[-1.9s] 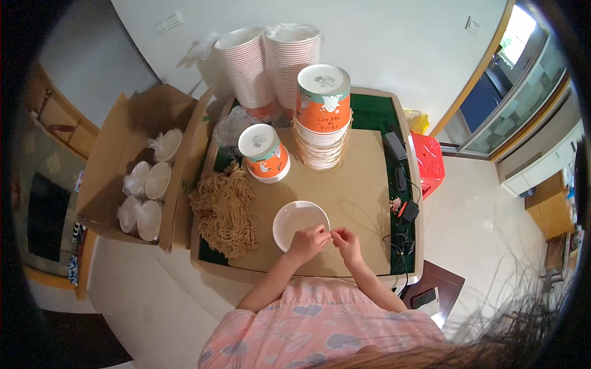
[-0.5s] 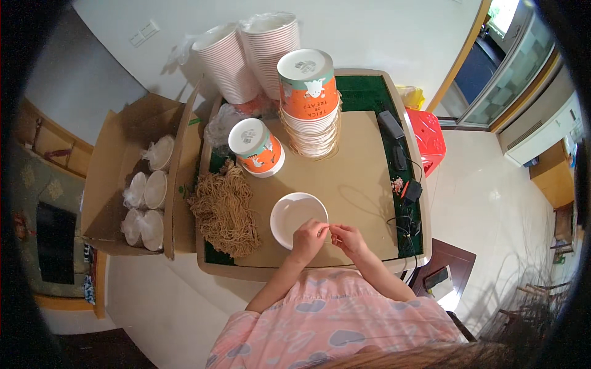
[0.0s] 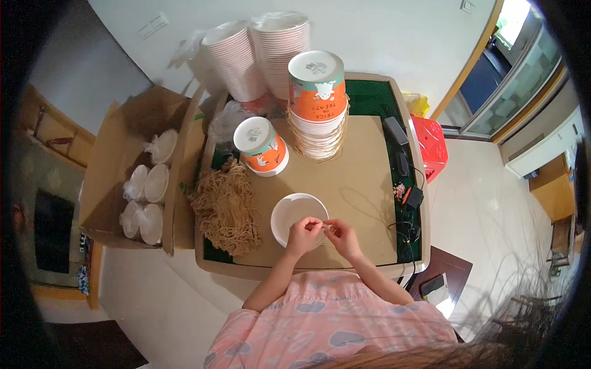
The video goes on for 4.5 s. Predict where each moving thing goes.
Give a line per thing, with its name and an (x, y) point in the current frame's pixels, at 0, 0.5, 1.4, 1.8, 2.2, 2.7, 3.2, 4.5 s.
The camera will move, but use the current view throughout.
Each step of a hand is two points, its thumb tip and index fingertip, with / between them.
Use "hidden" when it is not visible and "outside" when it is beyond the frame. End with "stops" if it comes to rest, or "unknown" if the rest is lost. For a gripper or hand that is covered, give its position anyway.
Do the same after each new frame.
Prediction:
orange Halloween paper bucket: (298, 220) (298, 219) (293, 219) (291, 220) (292, 220) (295, 221) (288, 221) (323, 206)
piece of jute twine: (324, 226) (322, 226) (318, 226) (318, 222) (315, 219) (316, 219) (314, 222) (316, 185)
left hand: (319, 224)/(319, 223) (320, 229)/(319, 224) (314, 223)/(312, 222) (311, 218)/(310, 220) (313, 219)/(311, 220) (311, 221)/(309, 219) (307, 218)/(304, 220) (291, 203)/(294, 191)
right hand: (326, 231)/(326, 226) (325, 230)/(325, 228) (323, 229)/(325, 227) (324, 226)/(324, 221) (317, 223)/(317, 221) (318, 222)/(319, 220) (320, 226)/(321, 224) (343, 187)/(343, 183)

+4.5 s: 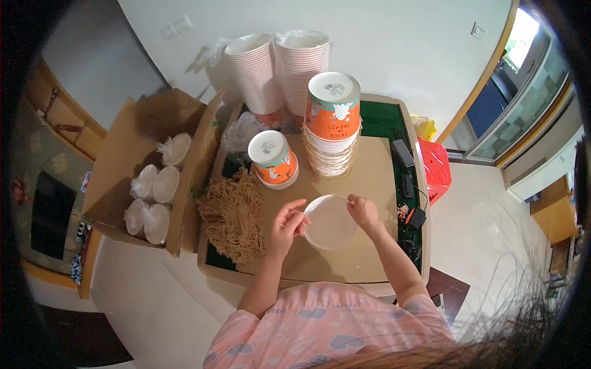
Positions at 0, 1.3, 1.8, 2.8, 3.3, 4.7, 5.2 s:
piece of jute twine: (325, 200) (333, 253) (331, 255) (332, 256) (336, 252) (332, 244) (334, 251)
left hand: (302, 216)/(305, 205) (325, 251)/(332, 245) (326, 256)/(333, 248) (316, 253)/(318, 250) (321, 234)/(327, 221) (331, 243)/(334, 239) (334, 246)/(334, 247)
right hand: (350, 205)/(351, 201) (334, 267)/(328, 264) (336, 259)/(329, 263) (352, 246)/(349, 249) (340, 256)/(336, 257) (335, 244)/(334, 245) (338, 250)/(336, 250)

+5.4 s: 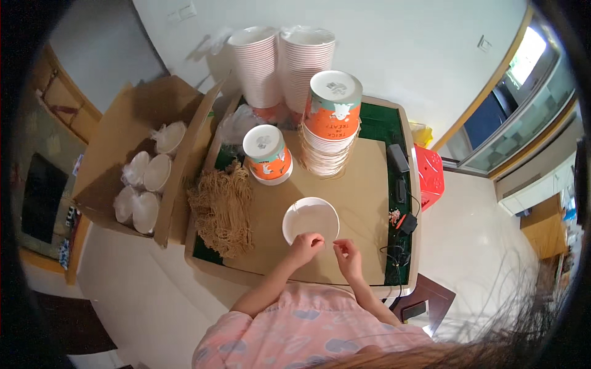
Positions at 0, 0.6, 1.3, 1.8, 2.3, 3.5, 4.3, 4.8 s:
piece of jute twine: (330, 244) (337, 234) (331, 241) (325, 233) (329, 237) stops
left hand: (323, 242)/(322, 241) (327, 243)/(325, 242) (328, 245)/(325, 244) (313, 232)/(315, 223) (327, 244)/(322, 243) (327, 240)/(325, 239) (323, 235)/(324, 236) (323, 236)/(324, 235)
right hand: (334, 246)/(335, 244) (342, 230)/(343, 225) (335, 238)/(337, 236) (330, 237)/(333, 236) (331, 237)/(333, 236) (332, 239)/(334, 239) (330, 244)/(328, 237) (329, 239)/(329, 238)

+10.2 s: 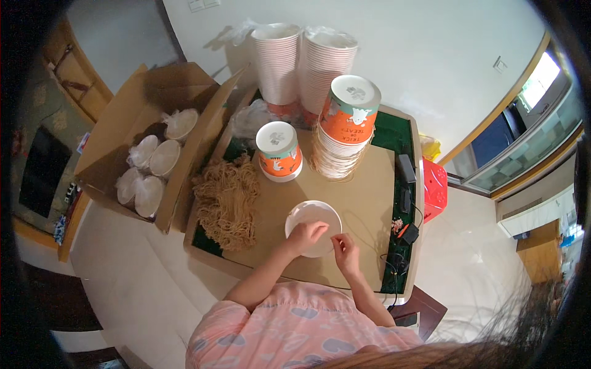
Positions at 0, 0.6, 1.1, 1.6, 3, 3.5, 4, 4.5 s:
orange Halloween paper bucket: (313, 227) (312, 227) (313, 228) (313, 228) (313, 234) (318, 239) (348, 171) (366, 52)
piece of jute twine: (330, 233) (331, 237) (332, 235) (330, 237) (340, 241) (317, 210) (340, 161) (372, 83)
left hand: (323, 229)/(322, 228) (329, 237)/(328, 235) (327, 236)/(329, 232) (329, 236)/(328, 235) (336, 238)/(336, 240) (295, 209)/(296, 209) (310, 167)/(311, 163) (334, 64)/(334, 60)
right hand: (334, 240)/(335, 240) (334, 240)/(335, 240) (337, 240)/(337, 239) (335, 241)/(335, 240) (344, 245)/(346, 241) (338, 210)/(336, 211) (397, 169)/(382, 169) (398, 72)/(394, 56)

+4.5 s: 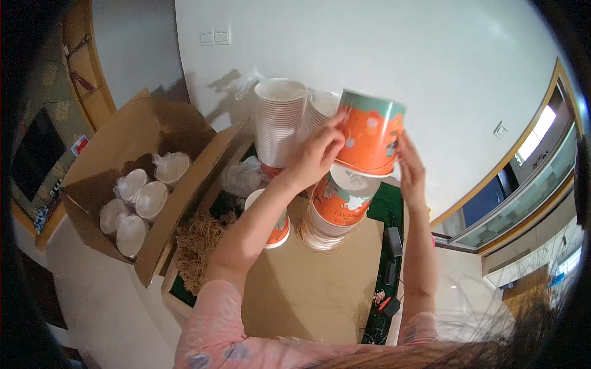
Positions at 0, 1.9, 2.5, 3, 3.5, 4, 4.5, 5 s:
orange Halloween paper bucket: (369, 132) (345, 185) stops
orange Halloween paper bucket: (272, 219) (273, 219) (264, 227) (300, 288) stops
piece of jute twine: hidden hidden hidden hidden hidden hidden (216, 234) (202, 235)
left hand: (334, 146)/(335, 143) (245, 223)/(242, 225) (236, 211)/(237, 212) (210, 268)/(209, 269) (216, 246)/(216, 248) (218, 245)/(216, 241) (213, 230)/(211, 231) (202, 225)/(202, 226)
right hand: (399, 158)/(398, 139) (291, 236)/(290, 239) (299, 229)/(296, 227) (314, 314)/(313, 311) (318, 324)/(316, 320) (302, 333)/(298, 330) (307, 335)/(304, 330) (304, 338)/(301, 333)

